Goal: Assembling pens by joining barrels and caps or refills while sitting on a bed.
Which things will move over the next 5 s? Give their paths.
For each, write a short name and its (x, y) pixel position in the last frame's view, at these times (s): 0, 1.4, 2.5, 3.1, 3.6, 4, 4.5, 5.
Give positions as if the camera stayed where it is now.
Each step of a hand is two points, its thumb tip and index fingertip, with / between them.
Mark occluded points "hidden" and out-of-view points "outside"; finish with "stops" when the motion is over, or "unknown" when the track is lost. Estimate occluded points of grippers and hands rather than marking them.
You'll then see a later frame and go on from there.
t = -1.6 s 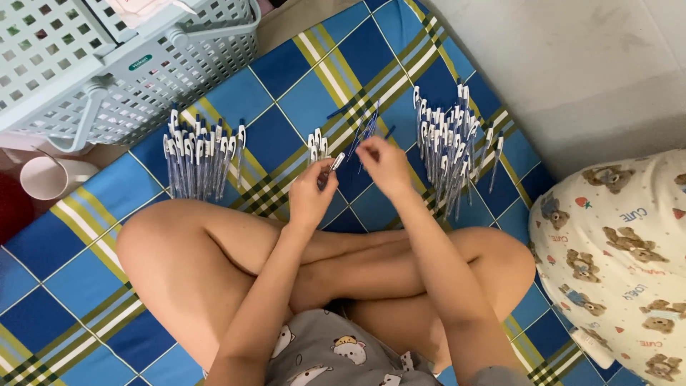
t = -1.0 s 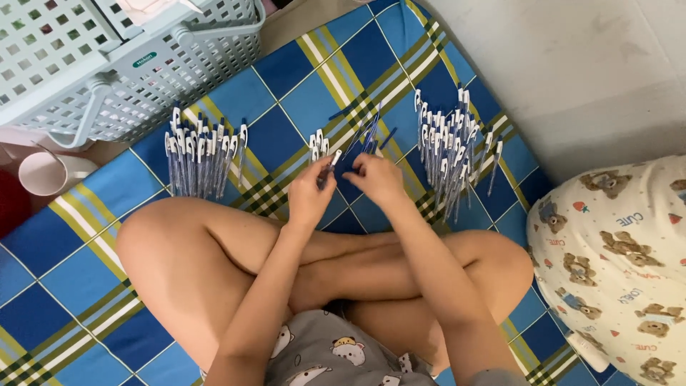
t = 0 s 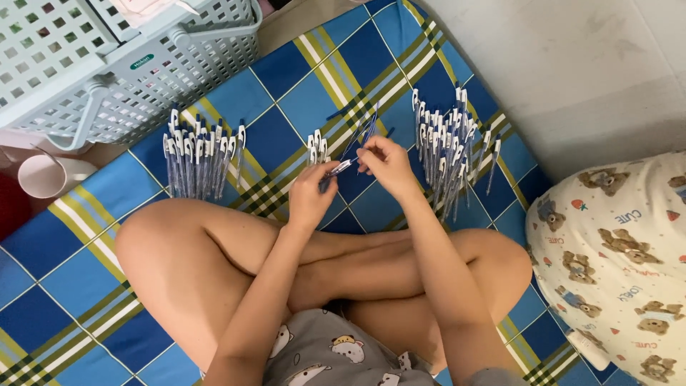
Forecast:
clear pen with white clip: (334, 172) (333, 168) (320, 159) (323, 176) (326, 168) (333, 172) (330, 173) (329, 178)
thin blue ink refill: hidden hidden hidden (359, 159) (360, 150) (362, 151) (366, 137) hidden
left hand: (333, 179)/(339, 164) (329, 174)/(337, 161) (339, 159)/(334, 161) (323, 161)/(307, 153) (323, 166)/(329, 162) (337, 172)/(340, 163) (336, 174)/(338, 157) (331, 170)/(337, 152)
right hand: (362, 153)/(362, 156) (351, 148)/(353, 183) (366, 148)/(368, 153) (372, 135)/(367, 134) (384, 127)/(381, 121) (381, 129)/(377, 121) (369, 137)/(361, 134) (375, 161)/(380, 137)

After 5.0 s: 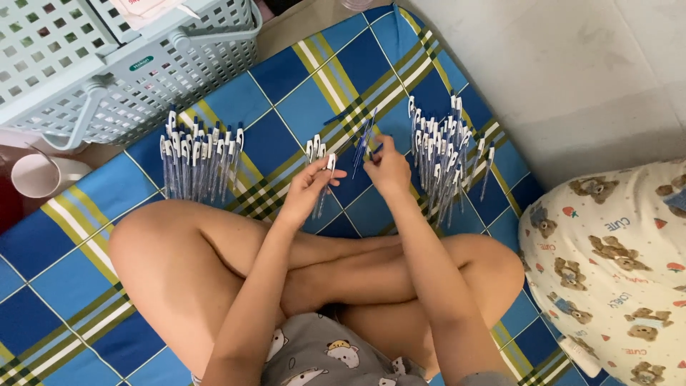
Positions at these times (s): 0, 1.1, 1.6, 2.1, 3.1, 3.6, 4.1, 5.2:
clear pen with white clip: (326, 180) (327, 177) (328, 175) (328, 179) (332, 182) (313, 166) (238, 158) (256, 169)
clear pen with white clip: hidden hidden hidden hidden hidden hidden (315, 168) (324, 158)
small blue pen plunger: (374, 153) (360, 157) (357, 158) (343, 171) hidden hidden hidden hidden
left hand: (327, 172)/(333, 155) (335, 179)/(337, 164) (335, 178)/(338, 162) (335, 181)/(339, 167) (339, 184)/(341, 167) (320, 164)/(320, 153) (237, 150)/(224, 137) (324, 168)/(325, 155)
right hand: (371, 164)/(377, 141) (358, 147)/(357, 151) (357, 149)/(357, 154) (342, 167)/(351, 175) (346, 162)/(342, 157) (349, 153)/(346, 141) (381, 152)/(378, 144) (360, 156)/(359, 150)

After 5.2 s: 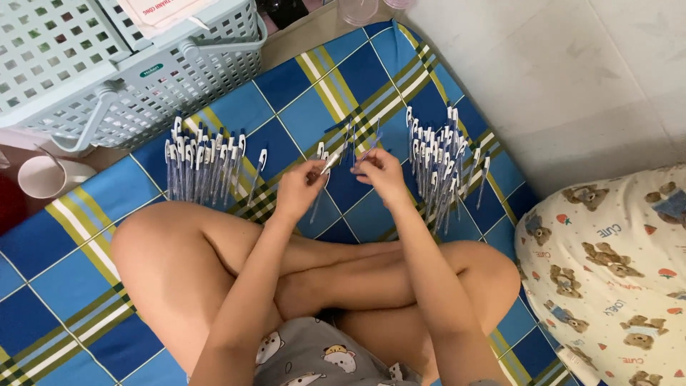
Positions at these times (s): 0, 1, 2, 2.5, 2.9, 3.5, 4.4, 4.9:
clear pen with white clip: (325, 167) (330, 173) (325, 168) (324, 164) (326, 169) (329, 172) (333, 176) (262, 159)
small blue pen plunger: hidden hidden (378, 163) (366, 155) (370, 152) (364, 154) (353, 165) hidden
left hand: (324, 177)/(325, 164) (330, 181)/(332, 167) (327, 173)/(328, 161) (326, 173)/(326, 160) (329, 177)/(328, 165) (331, 178)/(333, 167) (334, 182)/(337, 169) (268, 171)/(260, 162)
right hand: (360, 165)/(359, 160) (362, 151)/(394, 123) (380, 168)/(382, 165) (371, 157)/(372, 149) (384, 145)/(379, 135) (369, 150)/(373, 143) (352, 162)/(353, 160) (344, 166)/(345, 151)

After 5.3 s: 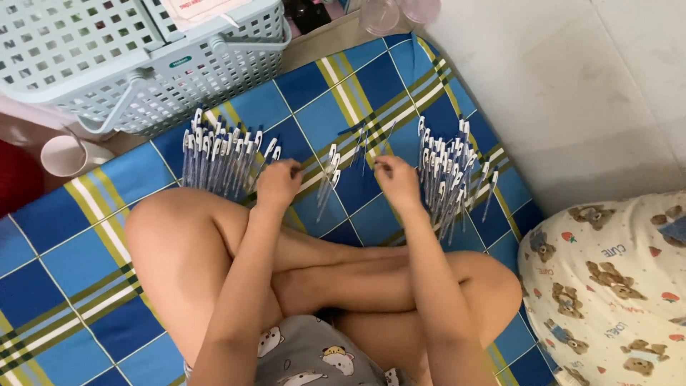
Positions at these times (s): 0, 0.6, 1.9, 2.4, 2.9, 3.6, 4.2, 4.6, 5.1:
clear pen with white clip: (329, 174) (329, 174) (339, 171) (342, 175) (347, 188) stops
thin blue ink refill: (364, 153) (367, 149) (397, 150) (395, 152) (396, 152) (388, 153) hidden hidden hidden
left hand: (302, 173)/(300, 169) (287, 161)/(279, 153) (339, 171)/(346, 168) (339, 174)/(349, 172) (347, 185)/(355, 179) (353, 196)/(358, 185) (352, 190)/(356, 178) stops
right hand: (377, 165)/(376, 160) (361, 167)/(372, 154) (385, 156)/(387, 150) (379, 160)/(382, 154) (388, 155)/(385, 151) (380, 163)/(403, 129) (371, 163)/(376, 158) (374, 179)/(377, 165) (380, 159)/(377, 152)

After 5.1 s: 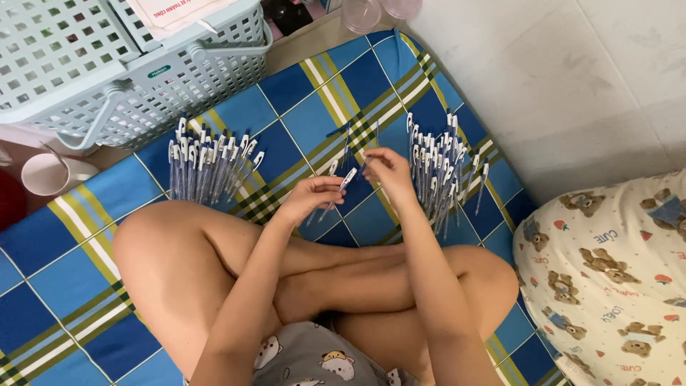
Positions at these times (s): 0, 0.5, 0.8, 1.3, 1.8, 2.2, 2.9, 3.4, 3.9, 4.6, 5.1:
clear pen with white clip: (340, 190) (341, 189) (342, 190) (343, 192) (265, 156) (253, 154) stops
thin blue ink refill: (346, 144) (346, 144) (346, 144) (346, 144) (346, 144) (348, 150) (349, 151) (374, 145) (373, 146) hidden hidden
left hand: (342, 196)/(344, 180) (341, 197)/(343, 181) (342, 198)/(344, 182) (342, 202)/(346, 186) (268, 167)/(264, 151) (326, 187)/(320, 173) (332, 186)/(331, 171) stops
right hand: (368, 159)/(364, 152) (372, 153)/(371, 149) (362, 156)/(365, 162) (354, 168)/(362, 182) (345, 171)/(346, 171) (346, 175)/(349, 176) (355, 163)/(359, 164) (361, 157)/(362, 157) (363, 151)/(361, 154) (367, 169)/(366, 153) (353, 169)/(356, 164)

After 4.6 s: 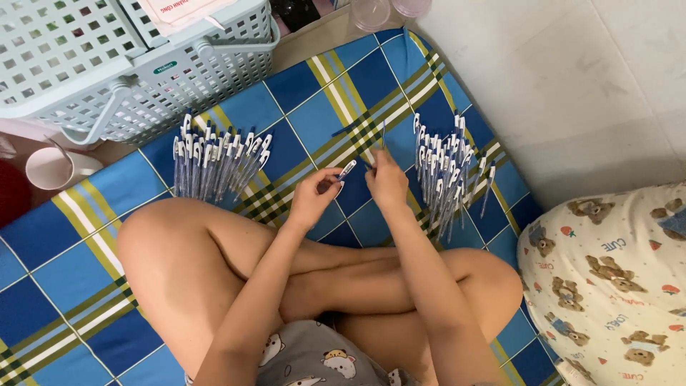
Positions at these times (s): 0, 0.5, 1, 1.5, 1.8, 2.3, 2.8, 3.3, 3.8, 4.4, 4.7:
clear pen with white clip: (340, 176) (339, 177) (339, 178) (343, 180) (345, 179) (277, 156) (270, 161) stops
clear pen with white clip: (336, 192) (336, 192) (336, 192) (336, 192) (336, 192) (327, 205) (337, 169) (337, 175) (341, 181) (341, 180) (337, 176)
thin blue ink refill: (384, 134) (384, 134) (384, 134) (384, 134) (384, 134) (384, 134) (384, 134) (385, 148) (376, 160) (378, 157) (376, 153)
left hand: (339, 187)/(343, 172) (336, 186)/(340, 171) (335, 187)/(341, 172) (337, 187)/(345, 175) (337, 188)/(345, 174) (277, 165)/(274, 154) (331, 144)/(324, 134) (345, 185)/(332, 175) (342, 185)/(336, 180) (341, 184)/(335, 180) (336, 181)/(332, 176)
right hand: (373, 170)/(372, 155) (359, 170)/(362, 166) (374, 152)/(370, 148) (365, 158)/(366, 164) (362, 164)/(354, 155) (336, 196)/(329, 189) (342, 183)/(335, 168) (376, 162)/(377, 161) (367, 165)/(391, 141) (365, 161)/(394, 132) (364, 158)/(386, 136)

